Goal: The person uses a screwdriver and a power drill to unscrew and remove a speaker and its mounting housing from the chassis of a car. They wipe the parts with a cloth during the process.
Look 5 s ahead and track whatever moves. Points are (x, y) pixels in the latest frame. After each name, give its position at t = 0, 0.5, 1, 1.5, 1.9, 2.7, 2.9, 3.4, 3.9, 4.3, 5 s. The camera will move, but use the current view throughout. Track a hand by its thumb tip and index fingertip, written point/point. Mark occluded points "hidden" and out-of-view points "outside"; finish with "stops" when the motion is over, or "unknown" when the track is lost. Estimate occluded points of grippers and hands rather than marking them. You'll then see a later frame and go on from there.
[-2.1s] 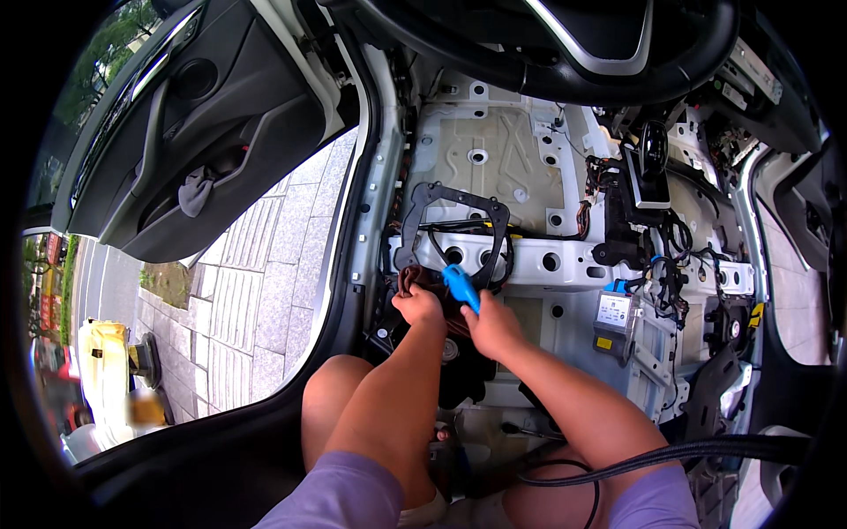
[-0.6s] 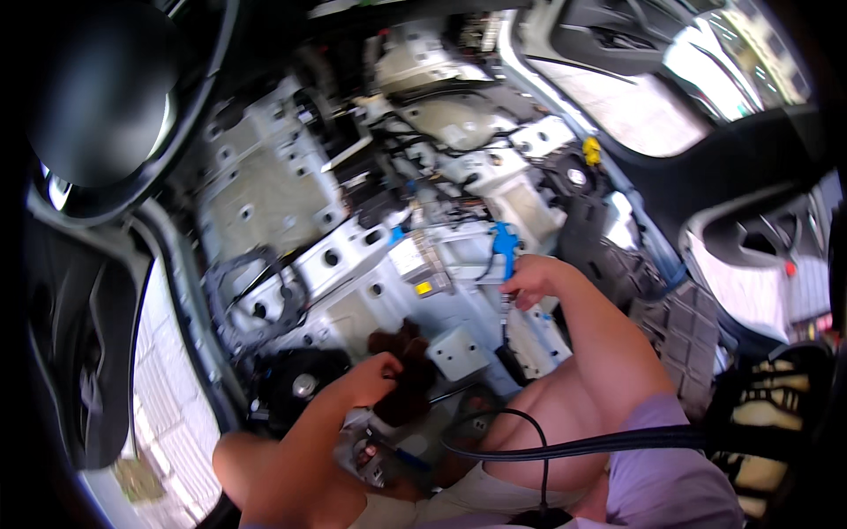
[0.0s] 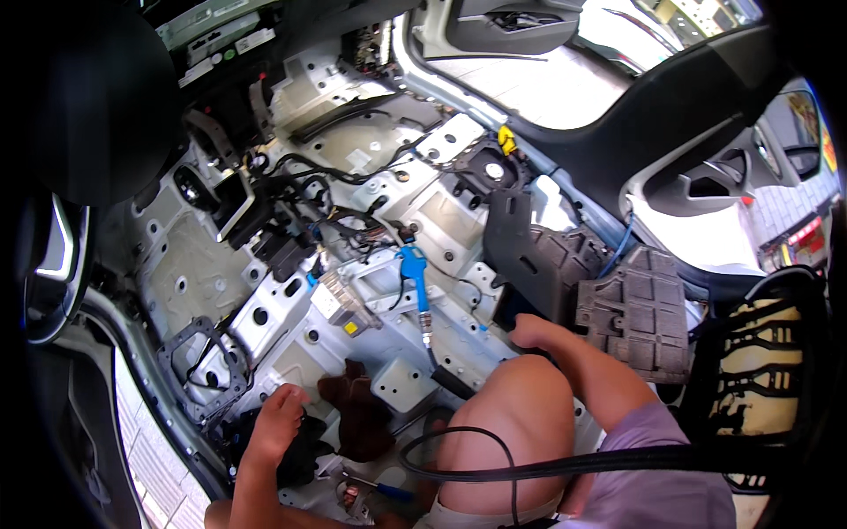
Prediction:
blue cordless drill: hidden (528, 303) (554, 281) (616, 188) (303, 378) (317, 397) (303, 397) (425, 255) (519, 367) (679, 370) (645, 338)
long silver socket: hidden hidden hidden hidden (189, 401) (223, 429) (231, 435) (282, 483) (345, 526) (452, 460) hidden
left hand: (298, 394)/(307, 404) (188, 431)/(196, 427) (221, 421)/(226, 416) (232, 416)/(232, 402) (173, 417)/(184, 407) (244, 429)/(240, 438) (207, 418)/(212, 422) (277, 445)/(277, 447) (340, 507)/(347, 514) (459, 464)/(459, 458) (485, 458)/(493, 455)
right hand: (514, 336)/(517, 328) (531, 325)/(540, 304) (563, 312)/(561, 299) (588, 215)/(573, 199) (314, 425)/(298, 380) (331, 437)/(314, 420) (317, 433)/(303, 414) (408, 302)/(402, 292) (503, 424)/(464, 399) (677, 405)/(632, 371) (657, 366)/(617, 352)

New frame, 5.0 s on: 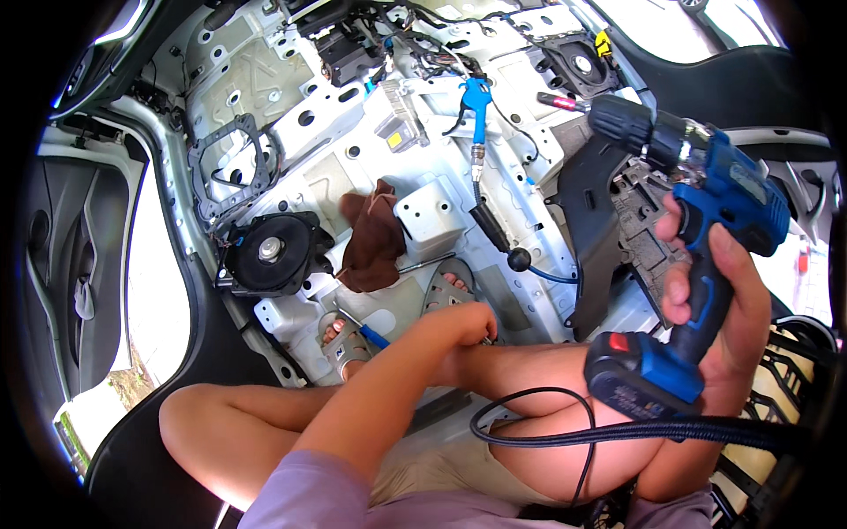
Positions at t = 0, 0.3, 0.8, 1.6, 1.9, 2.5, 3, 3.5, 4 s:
blue cordless drill: (715, 185) (687, 180) (450, 336) (402, 327) (381, 256) (338, 148) (332, 149) (329, 147) (336, 157)
short silver bit socket: hidden hidden (299, 269) (317, 287) (309, 251) (301, 209) (307, 219) stops
left hand: (484, 334)/(493, 336) (492, 329)/(504, 321) (280, 262)/(305, 237) (296, 277)/(313, 277) (319, 231)/(329, 228) (345, 246)/(355, 235) (346, 230)/(351, 222) (343, 233)/(346, 224) (342, 234)/(342, 221)
right hand: (725, 221)/(680, 201) (681, 219)/(642, 201) (441, 403)/(418, 363) (404, 376)/(396, 345) (397, 277)/(372, 248) (333, 170)/(348, 178) (337, 170)/(346, 177) (337, 170)/(345, 175) (346, 184)/(344, 180)

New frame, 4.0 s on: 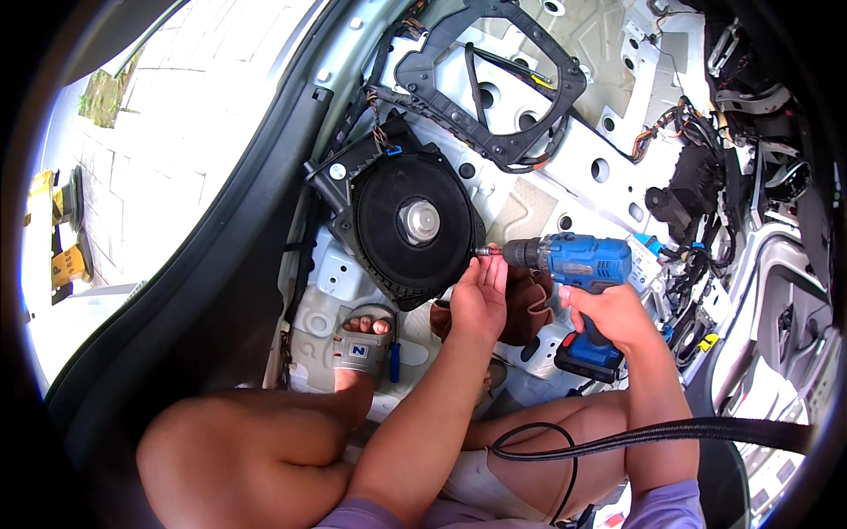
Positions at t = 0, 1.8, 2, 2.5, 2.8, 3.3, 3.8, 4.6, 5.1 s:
blue cordless drill: (584, 261) (586, 261) (587, 263) (594, 262) (595, 266) (601, 233) (557, 217) (506, 169) (509, 160)
short silver bit socket: (482, 251) (479, 251) (481, 252) (484, 252) (488, 256) (459, 200) (398, 195) (365, 179) (363, 176)
left hand: (470, 258)/(484, 249) (470, 258)/(481, 248) (470, 258)/(481, 250) (468, 250)/(479, 247) (470, 244)/(479, 243) (471, 249)/(482, 246) (482, 253)/(491, 256) (489, 233)/(485, 235) (469, 221)/(484, 227)
right hand: (563, 296)/(560, 280) (563, 292)/(563, 292) (565, 292)/(566, 291) (575, 292)/(570, 284) (579, 294)/(574, 285) (577, 262)/(566, 255) (527, 257)/(522, 244) (482, 218)/(486, 220) (482, 209)/(482, 210)

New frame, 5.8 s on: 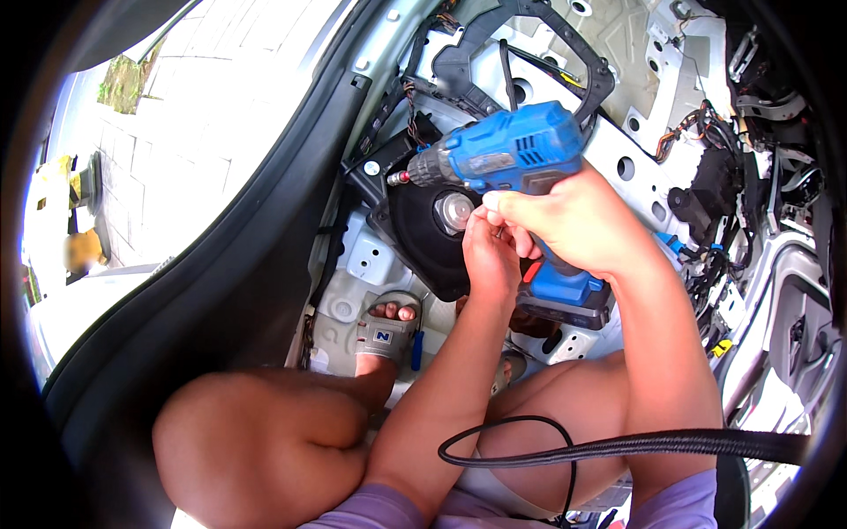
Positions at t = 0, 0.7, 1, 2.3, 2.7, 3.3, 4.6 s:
blue cordless drill: (513, 149) (474, 101) (454, 79) (470, 111) (479, 143) (576, 143) (582, 188)
short silver bit socket: (393, 180) (391, 180) (393, 178) hidden hidden (490, 151) (494, 154)
left hand: (488, 213)/(505, 214) (471, 202)/(491, 202) (477, 203)/(497, 199) (361, 173)/(366, 153) (362, 175)/(368, 163) (369, 186)/(382, 178) (443, 159)/(456, 149)
right hand: (495, 201)/(504, 208) (463, 169)/(467, 173) (455, 148)/(472, 159) (462, 169)/(466, 169) (486, 197)/(488, 175) (558, 180)/(559, 171) (560, 211)/(566, 209)

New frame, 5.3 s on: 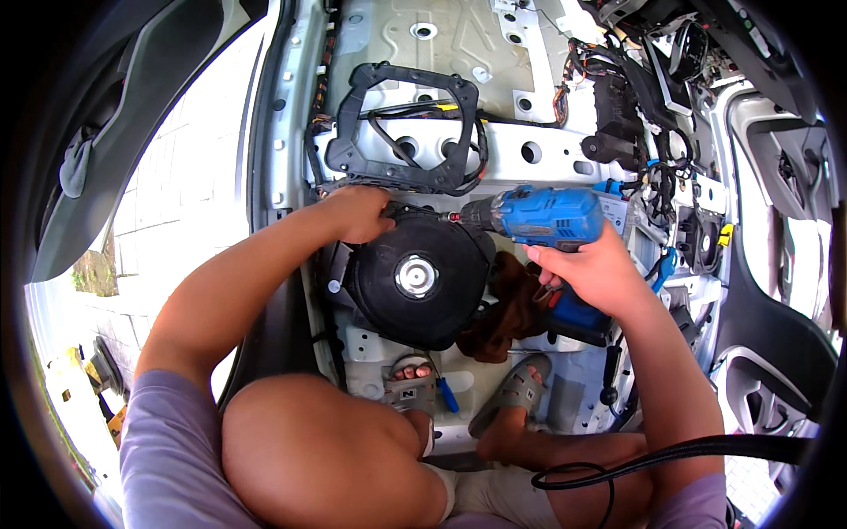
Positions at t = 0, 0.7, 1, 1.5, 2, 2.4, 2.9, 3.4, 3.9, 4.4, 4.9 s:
blue cordless drill: (545, 218) (523, 217) (497, 227) (502, 224) (497, 219) (468, 181) (454, 191) (485, 207) (578, 349) (655, 412) (526, 286)
round black speaker: (414, 276) (410, 263) (412, 262) (412, 262) (414, 261) (414, 261) (417, 257) (416, 256) (415, 255) (402, 249) (410, 255)
black plastic speaker housing: (410, 283) (402, 269) (404, 268) (405, 269) (406, 267) (406, 267) (409, 264) (410, 263) (412, 261) (401, 256) (407, 266)
short silver bit socket: (443, 217) (419, 194) (404, 201) (409, 199) (404, 197) (405, 197) (405, 197) (405, 197) (492, 302) (587, 347) (533, 210)
left hand: (392, 225)/(378, 212) (382, 198)/(376, 197) (384, 198)/(378, 195) (383, 197)/(377, 194) (383, 196)/(377, 194) (378, 199)/(371, 195) (377, 203)/(370, 203) (377, 207)/(375, 200) (390, 210)/(392, 206) (367, 206)/(373, 201) (431, 224)/(412, 230)
right hand: (531, 253)/(537, 245) (503, 252)/(508, 246) (477, 260)/(483, 255) (482, 255)/(489, 249) (479, 251)/(486, 247) (467, 217)/(476, 203) (457, 219)/(460, 201) (478, 241)/(487, 228) (560, 374)/(566, 353) (630, 425)/(635, 409) (539, 299)/(533, 272)

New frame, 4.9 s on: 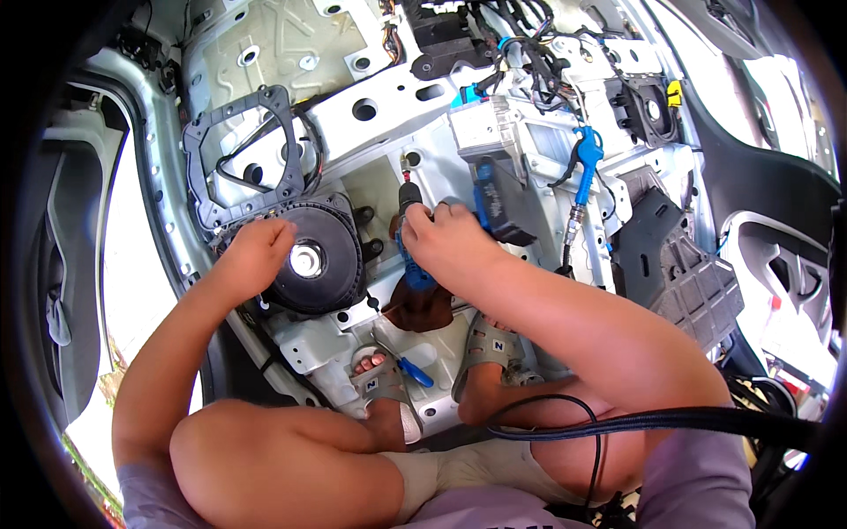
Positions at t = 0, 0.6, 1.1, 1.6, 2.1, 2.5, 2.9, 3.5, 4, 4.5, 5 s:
round black speaker: (307, 258) (307, 258) (307, 258) (307, 258) (307, 258) (307, 258) (314, 256) (311, 257) (295, 273) (182, 251) (162, 286)
black plastic speaker housing: (311, 264) (311, 264) (311, 264) (311, 264) (311, 264) (311, 264) (311, 264) (315, 271) (322, 269) (322, 252) (324, 278)
left hand: (292, 232)/(283, 244) (428, 328)/(442, 307) outside outside (263, 449)/(257, 423) (319, 301)/(298, 288) (328, 273)/(299, 248) (324, 266)/(296, 249) (295, 280)/(279, 263) (174, 257)/(169, 219) (151, 274)/(156, 246)
right hand: (441, 251)/(421, 227) (407, 239)/(388, 272) (637, 330)/(623, 367) (517, 376)/(515, 373) (556, 363)/(561, 346) (460, 253)/(453, 232) (375, 248)/(384, 217) (366, 258)/(368, 245) (381, 250)/(386, 233) (367, 255)/(383, 226) (381, 273)/(391, 255)

